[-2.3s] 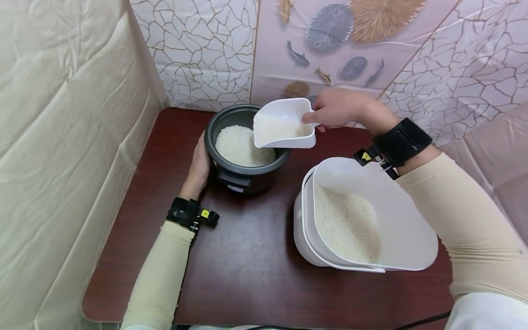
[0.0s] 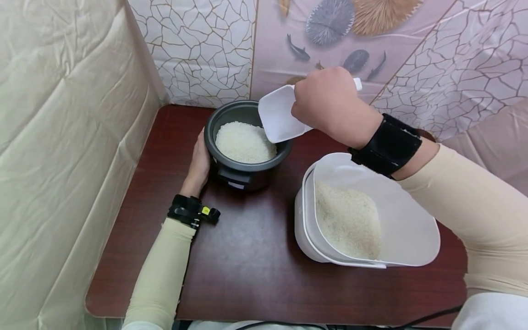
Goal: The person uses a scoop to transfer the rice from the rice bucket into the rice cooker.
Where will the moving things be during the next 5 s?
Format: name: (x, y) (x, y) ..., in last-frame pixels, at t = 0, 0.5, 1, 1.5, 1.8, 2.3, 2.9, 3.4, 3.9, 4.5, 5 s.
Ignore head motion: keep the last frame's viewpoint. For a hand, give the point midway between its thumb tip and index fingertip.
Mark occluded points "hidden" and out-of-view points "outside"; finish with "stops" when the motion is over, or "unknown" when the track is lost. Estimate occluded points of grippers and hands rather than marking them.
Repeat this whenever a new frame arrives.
white plastic rice scoop: (284, 114) (277, 112) (289, 111) (329, 130) (354, 149) (368, 184) (363, 196) (357, 199) (354, 201) (351, 205) (347, 211)
right hand: (312, 105) (310, 108) (330, 112) (367, 135) (390, 151) (407, 180) (391, 187) (376, 191) (371, 192) (370, 193) (368, 196)

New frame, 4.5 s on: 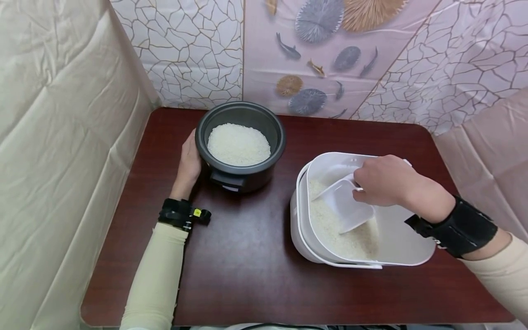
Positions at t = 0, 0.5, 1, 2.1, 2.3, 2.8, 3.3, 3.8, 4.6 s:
white plastic rice scoop: (345, 204) (341, 211) (337, 216) (339, 220) (340, 219) (342, 216) (347, 207) (354, 193) (356, 187)
right hand: (364, 192) (362, 195) (358, 199) (361, 206) (362, 207) (366, 203) (375, 193) (386, 184) (389, 181)

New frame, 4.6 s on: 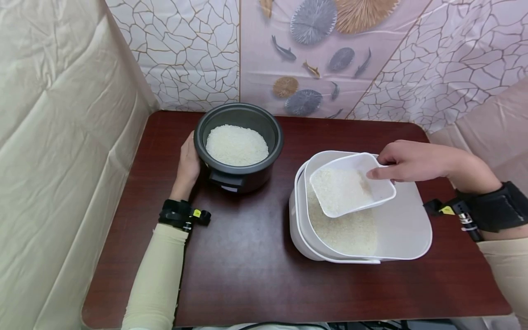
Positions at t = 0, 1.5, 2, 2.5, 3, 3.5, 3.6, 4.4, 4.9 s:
white plastic rice scoop: (352, 184) (304, 125) (270, 118) (267, 123) (268, 123) (269, 124) (269, 124) (274, 125) (281, 125)
right hand: (384, 178) (342, 123) (305, 114) (298, 113) (300, 114) (297, 113) (297, 112) (297, 115) (304, 114)

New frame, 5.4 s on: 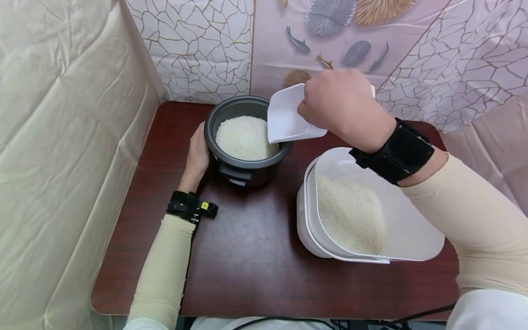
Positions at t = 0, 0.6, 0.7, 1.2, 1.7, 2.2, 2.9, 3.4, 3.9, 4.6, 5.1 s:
white plastic rice scoop: (291, 115) (274, 106) (271, 103) (270, 100) (284, 103) (338, 109) (375, 165) (369, 190) (368, 186) (344, 178) (337, 177)
right hand: (319, 108) (304, 100) (300, 101) (301, 102) (323, 103) (382, 115) (415, 163) (400, 190) (388, 191) (372, 185) (362, 184)

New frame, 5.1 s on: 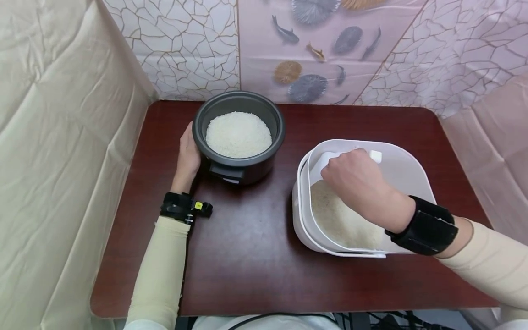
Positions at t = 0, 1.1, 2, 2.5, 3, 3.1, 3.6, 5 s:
white plastic rice scoop: (328, 171) (331, 179) (335, 187) (335, 198) (339, 209) (340, 210) (342, 210) (349, 199)
right hand: (355, 178) (346, 174) (342, 183) (344, 186) (350, 188) (353, 187) (361, 183) (379, 177)

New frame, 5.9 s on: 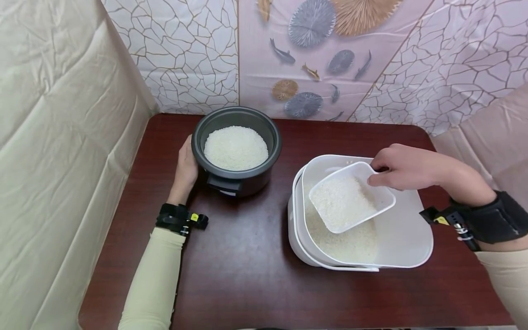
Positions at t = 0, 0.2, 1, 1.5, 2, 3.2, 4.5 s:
white plastic rice scoop: (351, 196) (353, 193) (348, 161) (293, 130) (258, 131) (255, 131) (270, 129)
right hand: (381, 179) (383, 176) (381, 150) (330, 126) (293, 125) (286, 121) (298, 117)

